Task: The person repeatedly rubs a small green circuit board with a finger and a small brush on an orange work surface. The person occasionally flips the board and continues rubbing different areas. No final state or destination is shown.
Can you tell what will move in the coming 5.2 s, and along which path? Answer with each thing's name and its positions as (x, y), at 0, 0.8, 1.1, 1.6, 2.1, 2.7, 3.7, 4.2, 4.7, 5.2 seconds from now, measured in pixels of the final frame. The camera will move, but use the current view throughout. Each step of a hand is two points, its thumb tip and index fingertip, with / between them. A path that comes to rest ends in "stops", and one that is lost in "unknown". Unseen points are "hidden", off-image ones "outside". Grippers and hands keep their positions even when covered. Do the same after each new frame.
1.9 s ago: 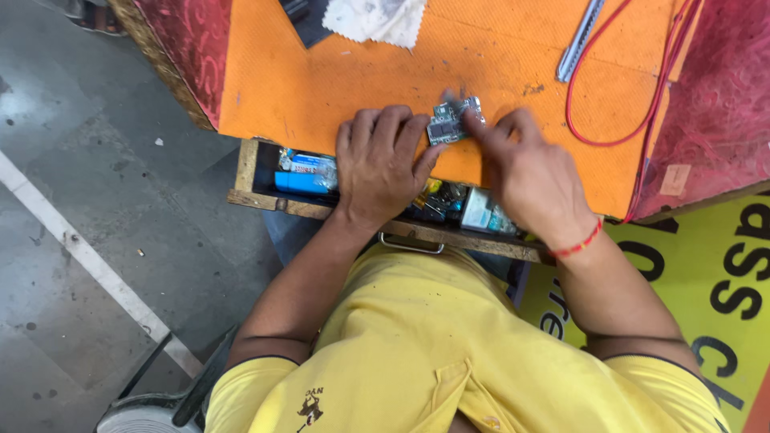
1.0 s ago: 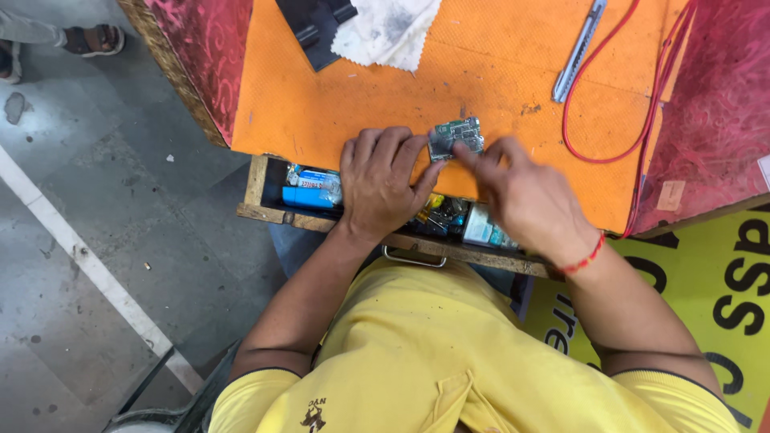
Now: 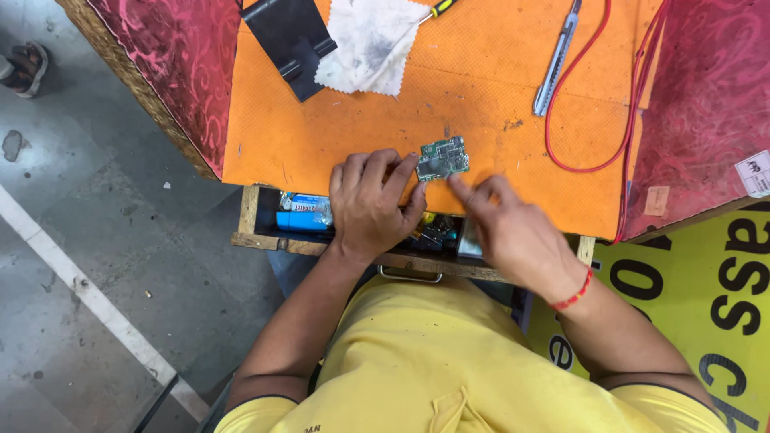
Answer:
small purple-handled brush: (442, 171) (436, 164) (440, 165) (435, 152) (444, 136) (428, 179) (438, 178) (446, 161) (438, 155) (452, 141)
right hand: (475, 214)/(454, 170) (474, 213)/(454, 166) (475, 208)/(455, 171) (471, 198)/(447, 155) (475, 196)/(451, 155) (469, 218)/(443, 177) (472, 222)/(451, 178) (478, 207)/(457, 160) (470, 202)/(449, 157) (479, 203)/(460, 159)

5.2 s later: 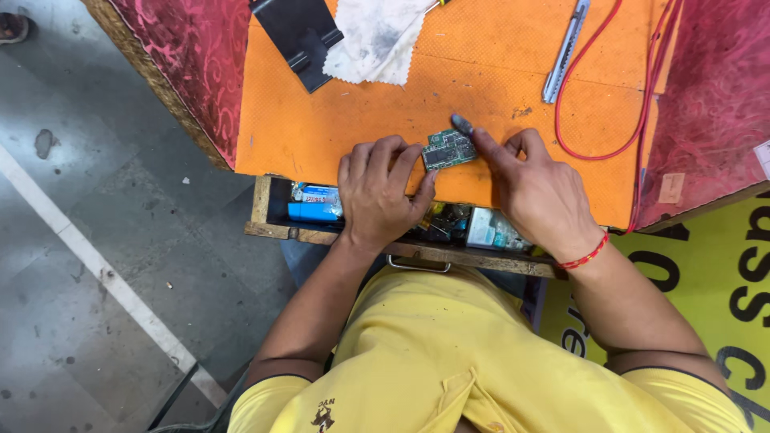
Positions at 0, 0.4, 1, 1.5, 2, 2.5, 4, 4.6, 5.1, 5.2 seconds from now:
small purple-handled brush: (464, 126) (445, 161) (458, 120) (466, 122) (457, 145) (456, 149) (442, 148) (443, 150) (463, 140) (474, 121)
right hand: (491, 188)/(472, 144) (485, 204)/(462, 158) (477, 176)/(460, 137) (501, 184)/(473, 146) (499, 180)/(465, 152) (488, 189)/(458, 153) (482, 186)/(452, 145) (489, 189)/(464, 147) (497, 183)/(471, 137) (497, 183)/(471, 138)

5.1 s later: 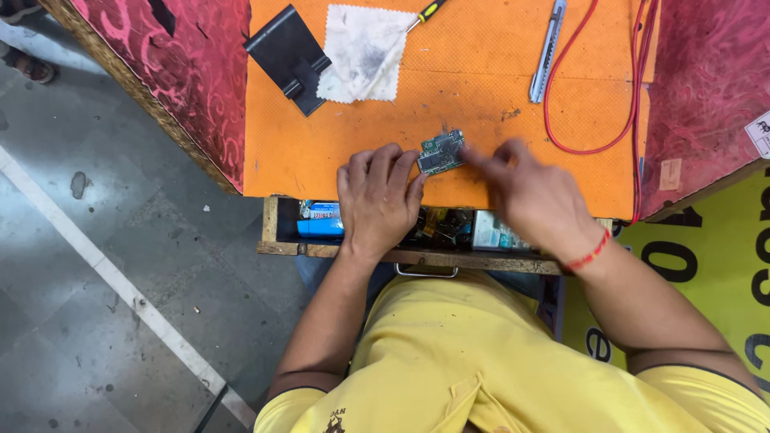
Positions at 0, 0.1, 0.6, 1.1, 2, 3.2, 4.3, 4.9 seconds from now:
small purple-handled brush: (455, 148) (463, 129) (435, 153) (439, 166) (454, 133) (452, 133) (437, 174) (462, 139)
left hand: (424, 178)/(414, 155) (425, 178)/(414, 154) (427, 178)/(415, 154) (432, 178)/(415, 154) (430, 188)/(425, 181) (430, 190)/(424, 184) stops
right hand: (492, 186)/(462, 145) (492, 187)/(462, 145) (474, 186)/(445, 150) (485, 200)/(454, 157) (488, 200)/(464, 155) (488, 194)/(463, 152) (483, 196)/(453, 163) (492, 215)/(473, 165)

